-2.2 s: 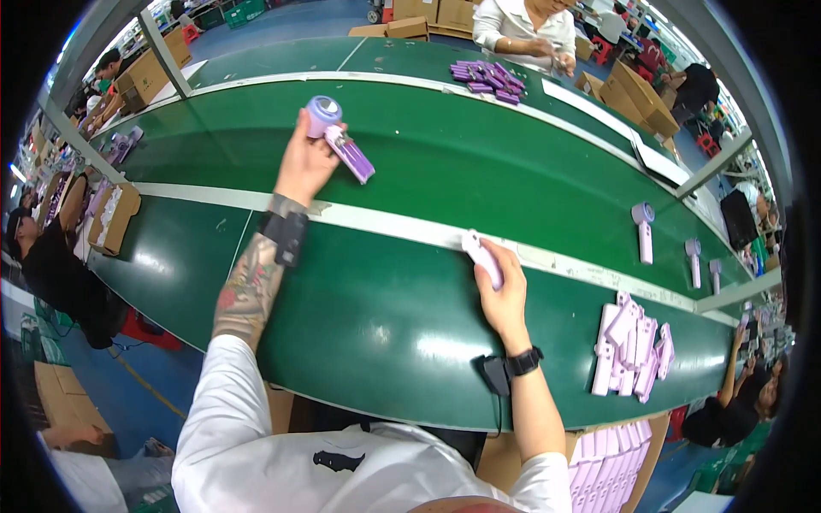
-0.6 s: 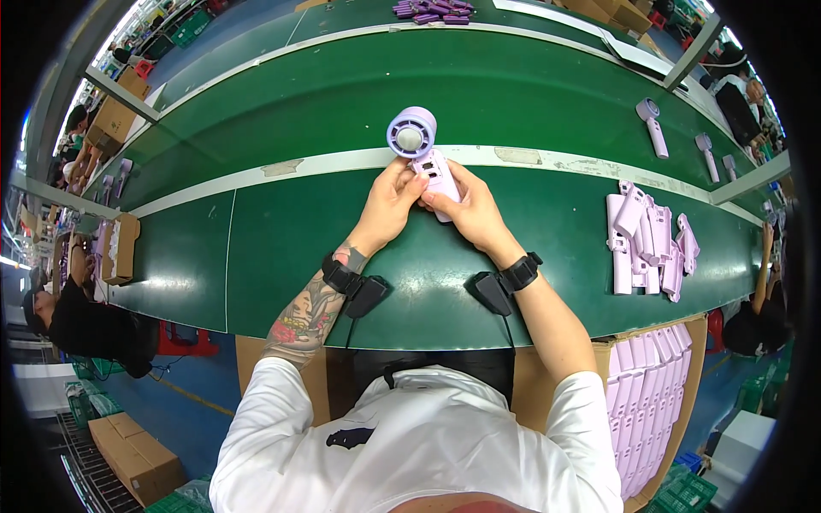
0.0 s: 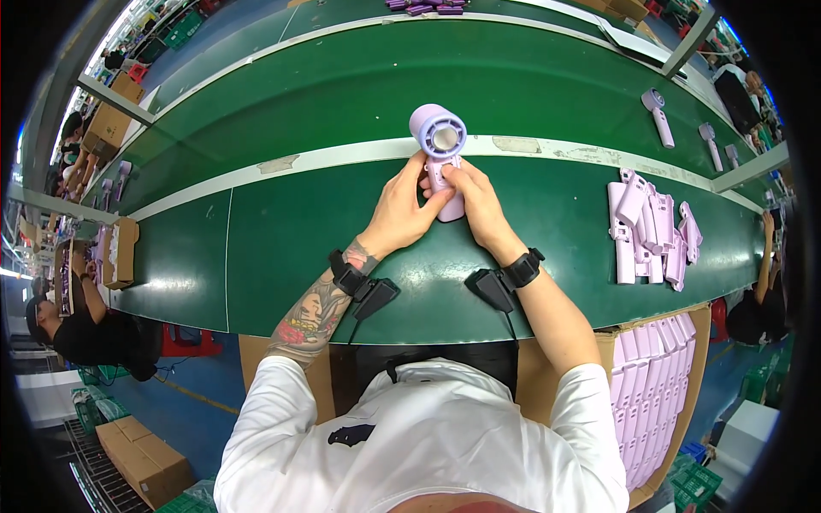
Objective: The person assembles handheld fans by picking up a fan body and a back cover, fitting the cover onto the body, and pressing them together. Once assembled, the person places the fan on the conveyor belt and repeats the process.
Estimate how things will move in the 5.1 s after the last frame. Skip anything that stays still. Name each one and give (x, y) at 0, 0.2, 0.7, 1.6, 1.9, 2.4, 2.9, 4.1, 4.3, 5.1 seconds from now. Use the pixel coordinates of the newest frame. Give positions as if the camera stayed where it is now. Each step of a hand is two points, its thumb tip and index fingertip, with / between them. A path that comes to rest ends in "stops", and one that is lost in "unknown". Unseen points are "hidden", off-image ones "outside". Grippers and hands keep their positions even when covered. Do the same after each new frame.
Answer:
purple handheld fan body: (441, 160) (440, 161) (445, 154) (440, 151) (438, 147) (397, 140) (386, 147) (407, 145) (413, 145) (441, 138)
lilac fan back cover: (446, 189) (443, 189) (436, 182) (430, 179) (440, 177) (438, 164) (441, 167) (414, 172) (424, 168) (452, 161)
left hand: (449, 195)/(435, 148) (449, 191)/(432, 146) (450, 190)/(433, 146) (443, 187)/(431, 146) (437, 171)/(430, 137) (394, 148)/(400, 131) (389, 147)/(397, 140) (413, 158)/(411, 135) (422, 163)/(417, 141) (415, 162)/(423, 151)
right hand: (447, 167)/(428, 166) (445, 165)/(425, 166) (457, 168)/(439, 161) (450, 169)/(439, 160) (448, 166)/(456, 142) (434, 175)/(444, 135) (444, 166)/(439, 142) (414, 186)/(423, 136) (419, 185)/(427, 137) (458, 156)/(432, 146)

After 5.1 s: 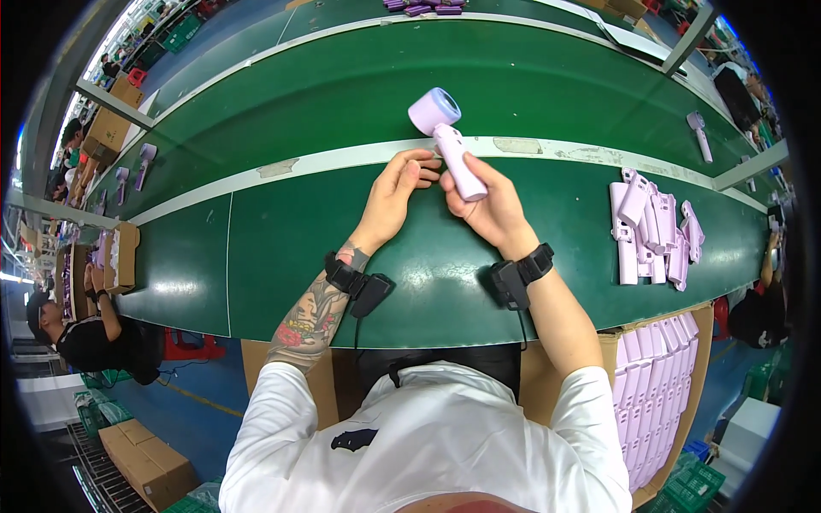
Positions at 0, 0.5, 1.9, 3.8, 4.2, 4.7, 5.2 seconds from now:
purple handheld fan body: (448, 141) (495, 105) (572, 101) stops
lilac fan back cover: (459, 164) (498, 119) (578, 115) stops
left hand: (421, 165)/(428, 154) (430, 174)/(436, 171) (422, 176)/(419, 151) (438, 166)/(432, 139) (434, 170)/(428, 137) (431, 168)/(427, 138) (378, 143)/(375, 128)
right hand: (464, 159)/(438, 149) (504, 136)/(499, 127) (457, 161)/(429, 140) (443, 177)/(439, 131) (440, 183)/(441, 133) (441, 187)/(441, 142) (440, 173)/(441, 142)

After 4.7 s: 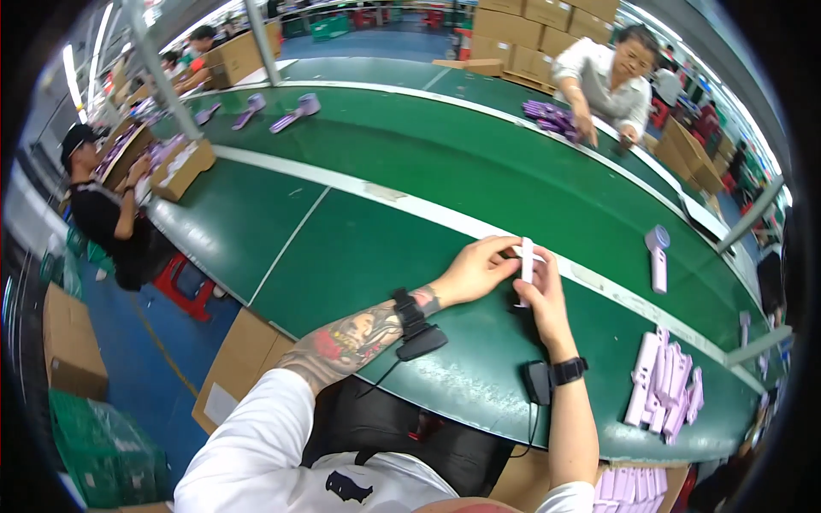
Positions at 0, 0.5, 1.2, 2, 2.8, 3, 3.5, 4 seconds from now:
purple handheld fan body: (295, 113) (295, 113) (295, 113) (320, 121) (489, 234) (499, 238) (501, 238) (484, 243)
lilac fan back cover: (526, 269) (518, 259) (538, 272) (532, 285) (510, 259) (501, 264) (495, 268) (494, 268)
left hand: (513, 264)/(520, 237) (478, 222)/(481, 208) (393, 153)/(392, 142) (332, 130)/(319, 130) (478, 225)/(494, 229) (485, 234)/(503, 233) (503, 254)/(506, 233) (513, 280)/(508, 251)
right hand: (515, 283)/(530, 246) (517, 272)/(529, 246) (526, 276)/(534, 255) (524, 277)/(532, 258) (513, 274)/(526, 243) (502, 277)/(519, 243) (491, 277)/(519, 237) (497, 286)/(511, 244)

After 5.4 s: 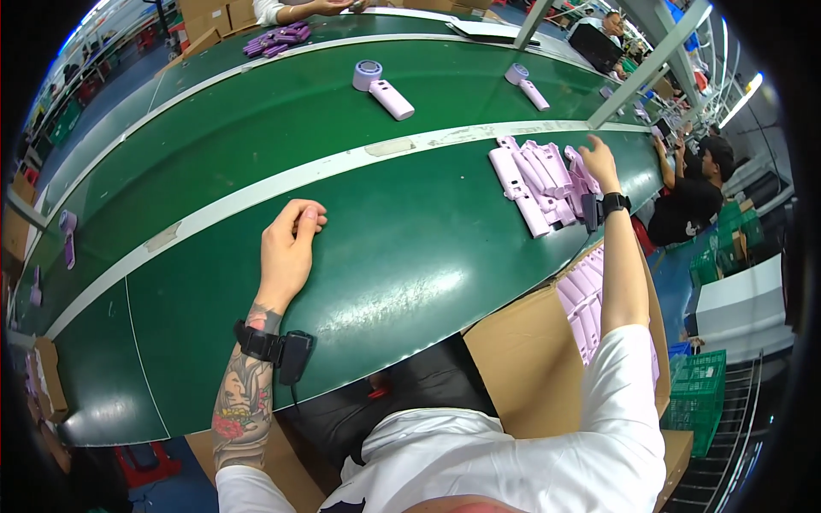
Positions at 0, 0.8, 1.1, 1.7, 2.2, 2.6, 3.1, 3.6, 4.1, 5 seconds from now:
bunch of lilac back covers: (581, 169) (580, 163) (600, 154) (485, 173) (483, 194) stops
bunch of lilac back covers: hidden hidden (582, 199) (582, 199) (582, 199) (577, 195) (595, 188) (501, 168) (492, 172) (492, 172)
lilac fan back cover: hidden hidden hidden hidden hidden hidden hidden hidden (396, 176) (304, 183)
right hand: (580, 145)/(586, 135) (575, 177)/(578, 164) (594, 162)/(604, 156) (476, 187)/(500, 154) (577, 164)/(588, 151) (570, 191)/(584, 190) (589, 187)/(592, 189) (511, 168)/(520, 149) (381, 143)/(370, 154) (314, 189)/(302, 171)

